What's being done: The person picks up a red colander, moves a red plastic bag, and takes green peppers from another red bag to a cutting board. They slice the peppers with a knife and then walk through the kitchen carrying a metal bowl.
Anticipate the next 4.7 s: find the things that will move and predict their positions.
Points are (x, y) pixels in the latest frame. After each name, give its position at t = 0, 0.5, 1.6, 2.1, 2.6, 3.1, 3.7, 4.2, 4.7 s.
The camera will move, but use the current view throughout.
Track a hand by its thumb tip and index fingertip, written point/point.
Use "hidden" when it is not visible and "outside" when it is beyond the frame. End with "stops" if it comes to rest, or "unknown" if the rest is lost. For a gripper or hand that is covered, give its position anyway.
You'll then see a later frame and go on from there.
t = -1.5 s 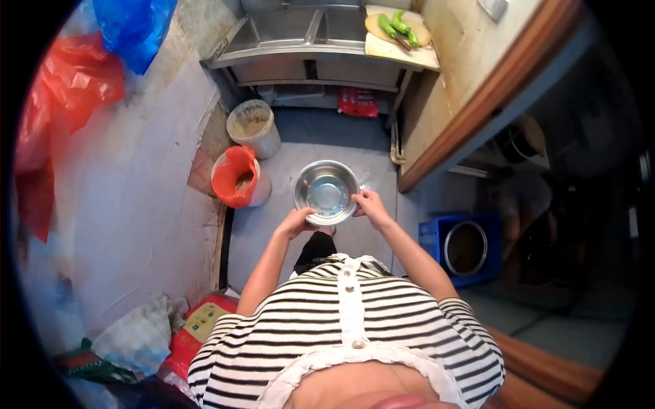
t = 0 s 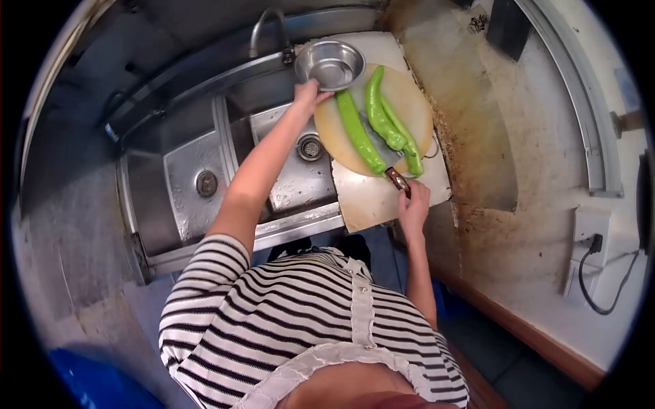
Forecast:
metal bowl: (330, 65) (334, 46) (337, 53) stops
kitchen knife with brown handle: (389, 171) (388, 169) (384, 143) (365, 149) (362, 152) (361, 152) (350, 138) (378, 151) (382, 146)
long green pepper: (357, 133) (357, 133) (327, 145) (318, 178) (317, 180) (318, 178) (322, 188) (313, 154) (276, 143)
left hand: (317, 83)/(312, 81) (330, 61)/(327, 63) (326, 160)/(322, 143) (331, 161)/(329, 157) (333, 159)/(328, 158) (335, 160)/(328, 163) (339, 173)/(336, 170) (310, 133)/(324, 144) (254, 120)/(266, 122)
right hand: (405, 192)/(409, 184) (397, 186)/(403, 171) (396, 165)/(398, 162) (384, 171)/(388, 174) (381, 174)/(386, 177) (380, 178)/(384, 178) (369, 158)/(373, 160) (395, 173)/(397, 177) (388, 168)/(390, 173)

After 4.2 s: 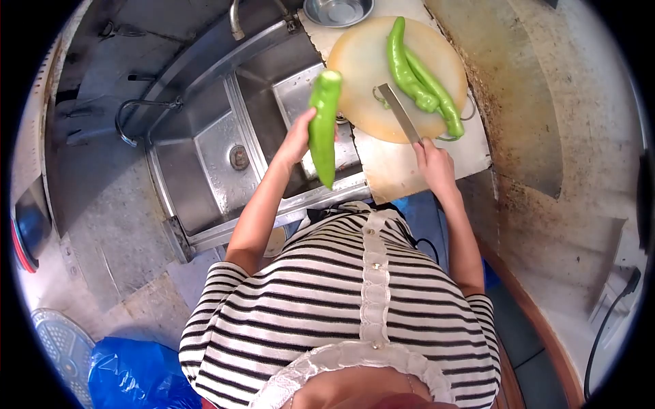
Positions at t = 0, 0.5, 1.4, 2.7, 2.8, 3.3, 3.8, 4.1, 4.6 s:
kitchen knife with brown handle: (401, 117) (406, 111) (380, 120) (419, 139) (419, 139) (419, 139) hidden hidden hidden
long green pepper: (324, 128) (284, 121) (303, 111) (389, 82) (405, 87) (405, 87) hidden hidden hidden
left hand: (314, 109)/(334, 116) (253, 105)/(268, 102) (287, 102)/(292, 99) (392, 85)/(386, 65) (435, 157)/(436, 138) (415, 331)/(420, 325) (447, 344)/(449, 337) (442, 386)/(442, 382) (448, 375)/(446, 374)
right hand: (419, 145)/(423, 148) (411, 138)/(415, 143) (390, 146)/(396, 150) (412, 286)/(414, 285) (396, 302)/(395, 301) (359, 331)/(356, 330) (392, 378)/(392, 376) (370, 368)/(367, 368) (410, 403)/(409, 402)

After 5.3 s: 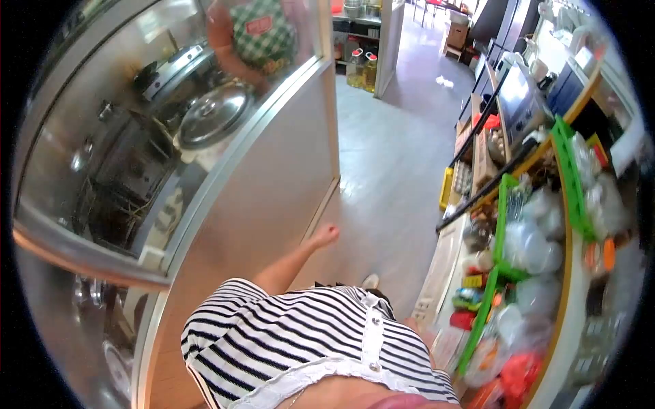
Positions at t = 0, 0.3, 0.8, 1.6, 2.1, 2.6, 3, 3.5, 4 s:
left hand: (339, 232)/(338, 236) (320, 233)/(320, 237) (380, 104)/(378, 108) (342, 112)/(342, 115) (311, 54)/(312, 57) (306, 80)/(308, 81) (269, 78)/(270, 80) (250, 79)/(251, 80) (233, 77)/(234, 79)
right hand: (402, 324)/(403, 323) (436, 224)/(434, 227) (428, 169)/(429, 171) (369, 72)/(369, 75) (357, 61)/(359, 62) (293, 54)/(293, 55) (280, 55)/(281, 56) (264, 60)/(265, 60) (221, 79)/(222, 80)

